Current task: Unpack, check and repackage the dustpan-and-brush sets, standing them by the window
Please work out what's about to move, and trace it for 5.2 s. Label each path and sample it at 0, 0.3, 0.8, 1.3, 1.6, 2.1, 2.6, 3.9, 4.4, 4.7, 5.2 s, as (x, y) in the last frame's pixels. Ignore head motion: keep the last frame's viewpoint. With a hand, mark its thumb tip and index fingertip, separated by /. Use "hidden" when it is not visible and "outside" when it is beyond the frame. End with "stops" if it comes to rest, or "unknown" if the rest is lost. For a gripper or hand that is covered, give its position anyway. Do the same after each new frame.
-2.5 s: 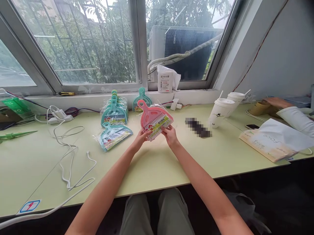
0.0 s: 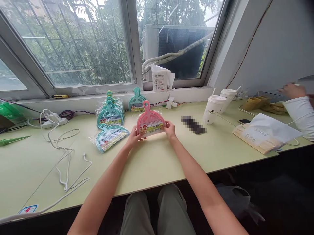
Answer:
pink dustpan-and-brush set: (150, 122) (151, 120) (139, 108) (139, 103) stops
teal dustpan: (111, 137) (111, 137) (111, 137) (111, 137) (111, 137) (111, 137) (111, 137) (111, 137) (126, 140) (145, 134) (146, 126)
teal hand brush with blue bristles: (110, 136) (110, 136) (110, 136) (110, 136) (110, 136) (110, 136) (110, 136) (110, 136) (126, 138) (144, 133) (146, 125)
colorful paper label: (114, 141) (114, 141) (114, 141) (114, 141) (114, 141) (114, 141) (114, 141) (114, 141) (135, 140) (146, 140) (149, 132)
clear plastic bag: (109, 138) (109, 138) (109, 138) (109, 138) (109, 138) (109, 138) (109, 138) (109, 138) (126, 141) (145, 136) (147, 127)
left hand: (145, 132)/(142, 128) (142, 127)/(141, 128) (132, 113)/(129, 110) (135, 109)/(131, 108) (136, 109)/(132, 107) (136, 109)/(131, 106) (136, 108)/(130, 106) (138, 113)/(136, 106) (139, 146)/(140, 139) (142, 132)/(139, 124) (142, 130)/(141, 129)
right hand: (160, 126)/(162, 122) (161, 124)/(162, 122) (148, 111)/(148, 108) (147, 108)/(152, 102) (149, 109)/(152, 102) (151, 110)/(151, 101) (149, 109)/(151, 100) (152, 119)/(149, 113) (152, 130)/(152, 127) (153, 131)/(153, 125) (157, 125)/(158, 119)

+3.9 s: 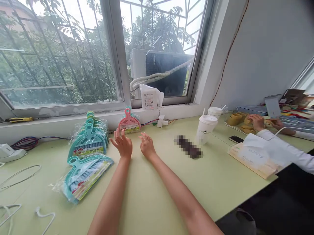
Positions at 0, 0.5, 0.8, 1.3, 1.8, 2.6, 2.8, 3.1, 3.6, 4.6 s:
teal dustpan: (86, 174) (110, 179) (135, 166) (137, 154) (130, 150) (142, 155) (144, 154) (137, 155) (131, 162) (135, 164)
teal hand brush with blue bristles: (85, 172) (110, 176) (134, 164) (136, 152) (128, 148) (140, 153) (142, 152) (136, 153) (131, 161) hidden
colorful paper label: (91, 180) (120, 178) (137, 177) (141, 165) (136, 162) (152, 173) (154, 171) (147, 178) (175, 162) (201, 213)
clear plastic bag: (85, 176) (109, 184) (135, 172) (139, 160) (129, 158) (71, 185) (65, 207) stops
left hand: (127, 139)/(123, 130) (128, 187)/(128, 175) (131, 165)/(128, 154) (132, 163)/(131, 159) (126, 160)/(124, 152) (70, 174)/(71, 168) (64, 180)/(38, 186) (123, 159)/(123, 155) (119, 159)/(123, 159) (122, 160)/(127, 158)
right hand: (143, 143)/(139, 136) (144, 159)/(144, 154) (145, 160)/(145, 152) (150, 153)/(150, 144) (143, 155)/(142, 156) (150, 157)/(151, 151) (152, 155)/(153, 151) (147, 157)/(149, 153) (165, 147)/(157, 152) unknown

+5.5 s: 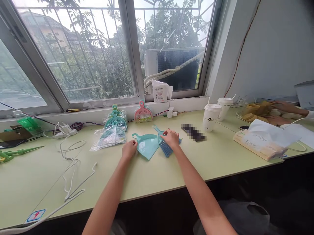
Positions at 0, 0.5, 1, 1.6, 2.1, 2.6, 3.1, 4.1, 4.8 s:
teal dustpan: (148, 145) (159, 144) (158, 144) (158, 143) (139, 136) (138, 135) (145, 137) (148, 137) (149, 138)
teal hand brush with blue bristles: (166, 143) (159, 144) (158, 144) (157, 143) (139, 136) (138, 135) (145, 136) (147, 135) (148, 137)
colorful paper label: (173, 135) (173, 135) (173, 135) (173, 135) (160, 137) (160, 151) (173, 158) (136, 143) (134, 141)
left hand: (138, 142)/(137, 146) (142, 145)/(146, 141) (143, 147)/(151, 145) (151, 140)/(150, 135) (136, 138)/(134, 136) (134, 139)/(131, 135) (140, 138)/(140, 135) (148, 142)/(145, 134) (145, 144)/(144, 135)
right hand: (162, 136)/(164, 136) (153, 144)/(153, 141) (151, 144)/(151, 143) (154, 134)/(156, 135) (163, 135)/(165, 134) (162, 139)/(159, 139) (177, 151)/(173, 143) (150, 138)/(156, 131) (103, 182)/(108, 181)

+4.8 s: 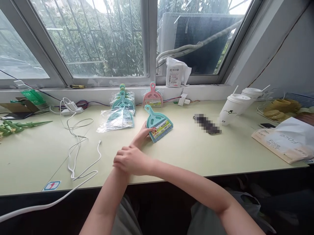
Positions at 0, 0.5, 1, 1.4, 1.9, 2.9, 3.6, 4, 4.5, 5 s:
teal dustpan: (159, 125) (157, 125) (154, 123) (153, 123) hidden (153, 120) (158, 122) (156, 128) (154, 126) (155, 121)
teal hand brush with blue bristles: (158, 123) (157, 123) (153, 121) (152, 121) hidden (152, 118) (157, 120) (154, 127) (153, 125) (154, 119)
colorful paper label: (161, 130) (160, 129) (157, 128) (156, 128) hidden (157, 124) (163, 124) (160, 129) (159, 128) (159, 124)
clear plastic bag: (115, 121) (115, 121) (115, 121) (115, 121) (115, 121) (114, 121) (122, 122) (124, 124) (137, 116) (141, 110)
left hand: (155, 130)/(154, 121) (155, 129)/(152, 121) (153, 127)/(148, 119) (152, 128)/(148, 120) unknown
right hand: (113, 166)/(118, 164) (116, 178)/(119, 177) (109, 163)/(113, 162) (101, 183)/(110, 178) unknown

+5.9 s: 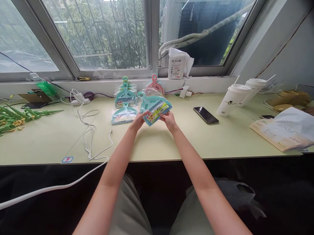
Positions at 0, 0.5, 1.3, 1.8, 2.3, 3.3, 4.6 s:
teal dustpan: (156, 108) (156, 108) (136, 126) (150, 108) (157, 104) (147, 105) (150, 109)
teal hand brush with blue bristles: (155, 106) (155, 106) (134, 124) (149, 106) (155, 102) (146, 103) (149, 107)
colorful paper label: (158, 113) (159, 112) (144, 127) (153, 111) (158, 110) (149, 111) (152, 114)
clear plastic bag: (153, 102) (155, 104) (135, 124) (150, 106) (157, 102) (147, 107) (150, 110)
left hand: (150, 111)/(150, 109) (152, 112)/(154, 111) (142, 112)/(156, 107) (138, 105)/(148, 106) (150, 112)/(151, 107) (141, 112)/(142, 110) (144, 116)/(146, 115)
right hand: (158, 113)/(161, 111) (161, 114)/(163, 111) (148, 128)/(145, 124) (157, 114)/(156, 111) (160, 112)/(162, 109) (166, 114)/(161, 109) (160, 114)/(162, 108)

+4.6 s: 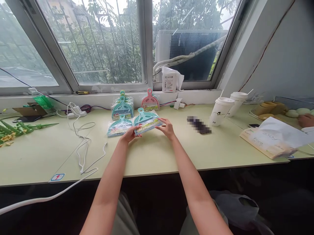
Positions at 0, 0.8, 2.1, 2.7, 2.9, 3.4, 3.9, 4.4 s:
teal dustpan: (146, 121) (151, 124) (153, 121) (153, 121) (153, 120) (155, 116) (148, 106) (150, 104)
teal hand brush with blue bristles: (146, 120) (150, 122) (153, 119) (153, 120) (153, 119) (155, 115) (148, 105) (150, 102)
colorful paper label: (148, 126) (152, 130) (153, 127) (153, 128) (154, 127) (155, 122) (149, 110) (150, 108)
clear plastic bag: (146, 122) (151, 125) (153, 121) (153, 122) (153, 121) (155, 116) (148, 106) (150, 104)
left hand: (140, 128)/(142, 127) (145, 125)/(140, 122) (145, 130)/(142, 127) (144, 129)/(141, 125) (144, 128)/(142, 125) (145, 124)/(145, 123) (141, 112)/(139, 109) (142, 108)/(140, 106)
right hand: (156, 126)/(158, 120) (160, 127)/(161, 124) (167, 130)/(165, 124) (168, 131)/(165, 124) (168, 131)/(165, 124) (169, 124)/(166, 120) (159, 111)/(159, 108) (158, 107)/(160, 105)

